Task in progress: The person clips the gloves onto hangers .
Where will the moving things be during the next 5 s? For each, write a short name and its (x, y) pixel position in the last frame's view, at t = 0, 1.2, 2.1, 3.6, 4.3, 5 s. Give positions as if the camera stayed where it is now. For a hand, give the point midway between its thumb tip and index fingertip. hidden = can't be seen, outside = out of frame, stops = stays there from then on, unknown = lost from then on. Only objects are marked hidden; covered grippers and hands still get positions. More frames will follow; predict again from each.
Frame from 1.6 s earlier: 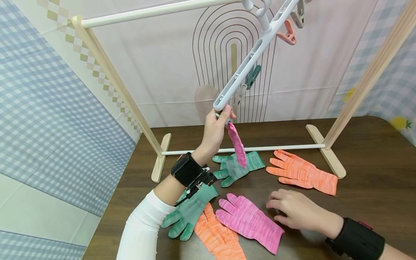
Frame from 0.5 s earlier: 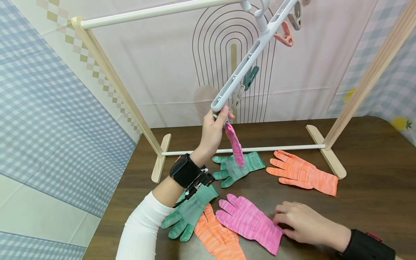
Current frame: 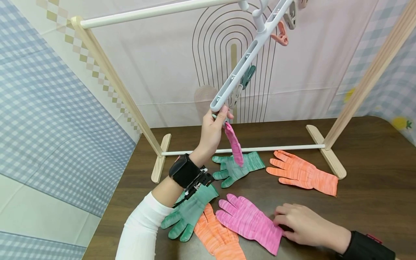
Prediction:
white plastic clip hanger: (261, 38) (256, 43) (256, 46) (252, 49) stops
pink knit glove: (234, 144) (231, 140) (218, 139) (202, 135) (200, 135) (202, 138)
pink knit glove: (250, 221) (249, 221) (249, 218) (246, 213) stops
left hand: (229, 109) (220, 109) (206, 107) (186, 105) (180, 108) (187, 118)

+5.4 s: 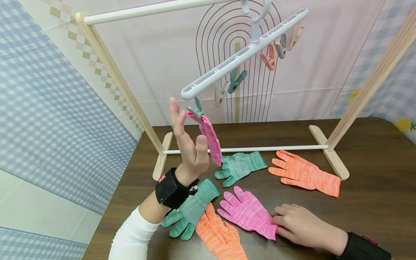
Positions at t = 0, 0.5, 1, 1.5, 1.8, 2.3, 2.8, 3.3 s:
left hand: (196, 123) (211, 128) (219, 122) (218, 112) (217, 107) (213, 100) (207, 90) (204, 84)

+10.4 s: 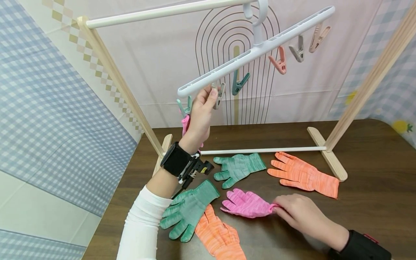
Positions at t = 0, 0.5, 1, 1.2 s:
pink knit glove: (248, 204) (249, 200) (258, 193) (260, 191)
right hand: (273, 209) (273, 199) (275, 191) (276, 188)

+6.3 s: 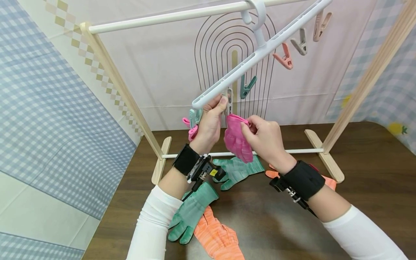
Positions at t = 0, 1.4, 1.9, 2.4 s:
pink knit glove: (237, 138) (232, 137) (233, 140) (229, 141)
right hand: (246, 126) (239, 121) (236, 120) (231, 120)

